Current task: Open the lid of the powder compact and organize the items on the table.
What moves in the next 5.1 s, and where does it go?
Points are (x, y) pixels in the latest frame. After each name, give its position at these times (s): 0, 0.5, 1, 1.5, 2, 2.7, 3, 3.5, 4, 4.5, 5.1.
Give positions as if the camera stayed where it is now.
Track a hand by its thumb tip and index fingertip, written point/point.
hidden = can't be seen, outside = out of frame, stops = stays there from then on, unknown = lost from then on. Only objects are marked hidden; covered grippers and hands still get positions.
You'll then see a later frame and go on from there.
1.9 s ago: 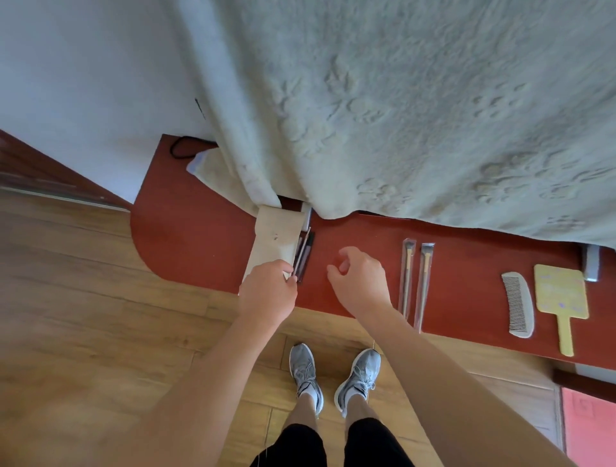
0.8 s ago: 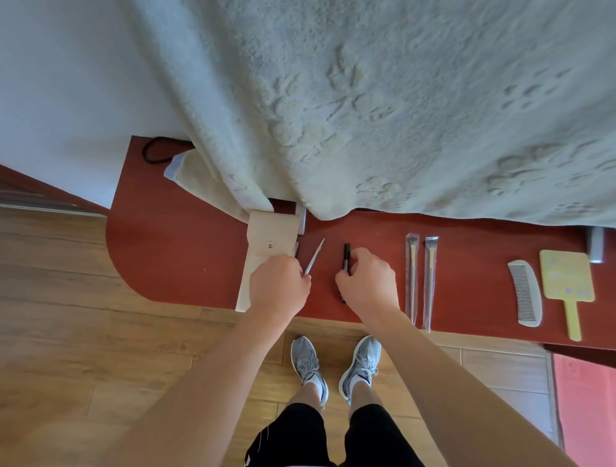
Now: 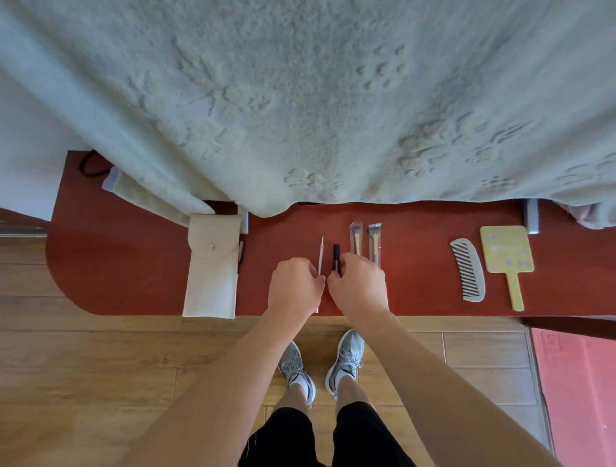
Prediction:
thin pale pink makeup pencil: (320, 270) (327, 270) (325, 268) (325, 268) (325, 268) (322, 285) stops
dark eyeliner pen: (336, 266) (340, 263) (339, 263) (340, 263) (339, 264) (339, 259) (340, 292) stops
small pale pencil cap: hidden hidden hidden hidden hidden hidden hidden hidden (233, 276) (233, 278) (254, 278)
short dark pen cap: (242, 251) (242, 251) (242, 251) (242, 251) (242, 251) (242, 251) (242, 251) (242, 251) (238, 248) (234, 249) (260, 246)
cream snap pouch: (212, 265) (212, 265) (212, 265) (212, 265) (212, 265) (212, 265) (212, 265) (212, 265) (212, 265) (199, 258) (201, 264)
left hand: (321, 271)/(319, 280) (328, 269)/(325, 274) (328, 267)/(324, 272) (328, 266)/(322, 268) (328, 266)/(320, 266) (315, 265)/(305, 263) (275, 267)/(268, 264) (238, 274)/(235, 268) (233, 275)/(233, 264) (232, 273)/(228, 277) (251, 275)/(251, 285)
right hand: (341, 269)/(341, 273) (343, 265)/(343, 265) (341, 264)/(342, 260) (343, 265)/(343, 260) (342, 265)/(343, 260) (335, 262)/(338, 258) (296, 262)/(301, 246) (257, 259)/(258, 245) (240, 258)/(232, 233) (233, 258)/(233, 230) (259, 253)/(259, 230)

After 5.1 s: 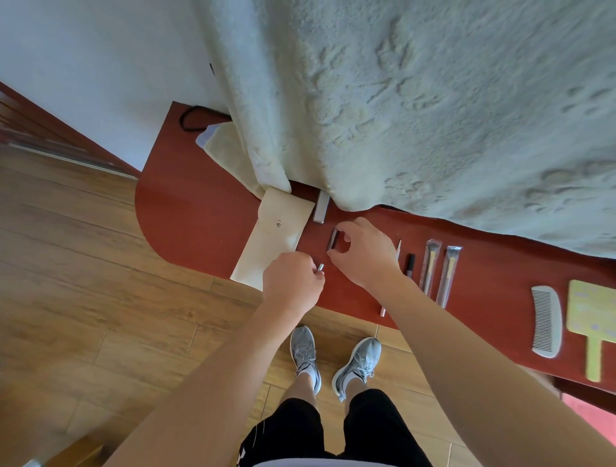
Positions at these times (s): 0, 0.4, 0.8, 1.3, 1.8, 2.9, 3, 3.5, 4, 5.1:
small pale pencil cap: (321, 268) (362, 278) (372, 286) (375, 286) (375, 287) (376, 287) (376, 287) hidden hidden (374, 292)
short dark pen cap: (333, 239) (376, 252) (383, 258) stops
cream snap pouch: (272, 238) (272, 238) (272, 238) (272, 238) (272, 238) (272, 238) (272, 238) (272, 238) (275, 241) (313, 254)
left hand: (318, 265)/(315, 274) (363, 275)/(357, 286) (374, 282)/(368, 291) (377, 283)/(371, 290) (379, 283)/(371, 290) (378, 285)/(371, 293) (378, 284)/(369, 291) (337, 270)/(327, 268) (264, 245)/(256, 231) (305, 258)/(296, 240)
right hand: (331, 246)/(335, 222) (377, 258)/(379, 238) (384, 263)/(388, 242) (384, 264)/(387, 241) (383, 265)/(388, 239) (381, 267)/(390, 236) (381, 267)/(391, 236) (354, 264)/(366, 229) (331, 289)/(340, 261) (395, 308)/(429, 268)

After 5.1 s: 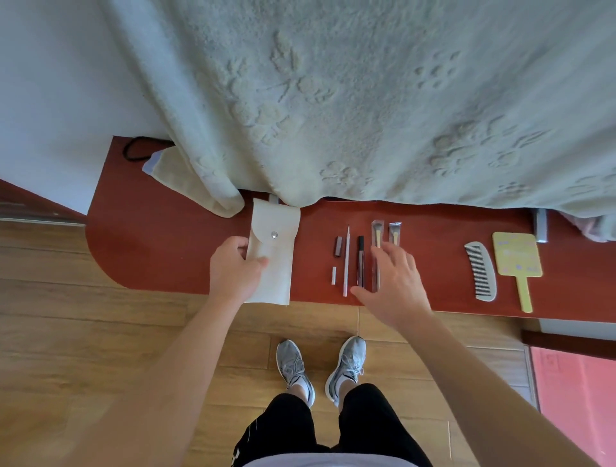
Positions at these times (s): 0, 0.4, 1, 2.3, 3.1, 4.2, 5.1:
cream snap pouch: (272, 252) (302, 251) stops
left hand: (264, 257)/(253, 243) (296, 253)/(285, 241) (295, 256)/(286, 244) (318, 270)/(308, 236) (316, 270)/(309, 235) (472, 276)/(457, 235) (498, 288)/(485, 253)
right hand: (353, 284)/(375, 243) (392, 294)/(414, 253) (403, 294)/(412, 255) (403, 294)/(413, 255) (406, 294)/(413, 256) (520, 278)/(524, 253) (522, 285)/(521, 261)

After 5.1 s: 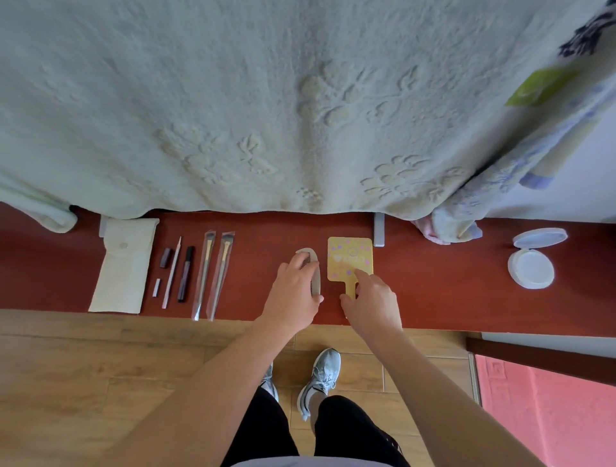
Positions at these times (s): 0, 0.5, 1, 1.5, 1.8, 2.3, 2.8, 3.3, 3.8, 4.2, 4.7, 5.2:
white comb: (308, 272) (300, 271) (290, 272) (262, 271) (253, 272) stops
yellow hand mirror: (350, 265) (335, 263) (335, 263) (313, 264) (300, 263) (290, 262) stops
left hand: (322, 295)/(315, 259) (302, 296)/(307, 258) (295, 292)/(301, 260) (271, 290)/(273, 257) (260, 292)/(263, 258) (255, 291)/(258, 257) (256, 288)/(258, 252) (258, 285)/(259, 250) (259, 286)/(256, 252) (255, 287)/(253, 243) (237, 271)/(231, 230) (228, 252)/(232, 221)
right hand: (345, 291)/(353, 266) (331, 289)/(338, 264) (330, 289)/(338, 263) (308, 291)/(316, 265) (294, 289)/(304, 264) (284, 288)/(294, 262) (283, 285)/(294, 260) (285, 285)/(295, 259) (284, 285)/(296, 260) (283, 285)/(297, 260) (286, 285)/(305, 254) (289, 277)/(313, 252)

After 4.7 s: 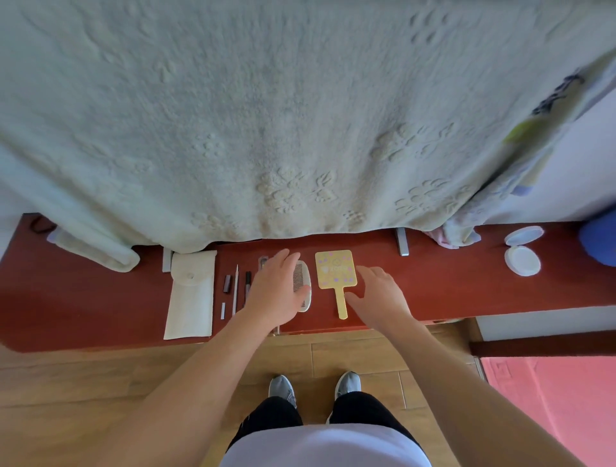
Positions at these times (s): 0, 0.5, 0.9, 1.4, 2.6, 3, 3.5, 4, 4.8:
white round powder compact: (523, 256) (523, 256) (523, 256) (523, 256) (523, 256) (524, 256) (522, 260) (474, 271) (391, 274)
left hand: (307, 282)/(295, 250) (308, 264)/(301, 241) (366, 268)/(359, 247) (513, 302)/(495, 271) (498, 303)/(488, 267) (498, 302)/(489, 266) (489, 305)/(480, 272) (420, 316)/(408, 284) (383, 314)/(372, 292)
right hand: (349, 289)/(357, 264) (362, 277)/(370, 258) (431, 290)/(432, 274) (602, 327)/(593, 305) (523, 274)/(539, 242) (523, 273)/(537, 247) (521, 276)/(537, 251) (475, 290)/(487, 260) (391, 292)/(403, 264)

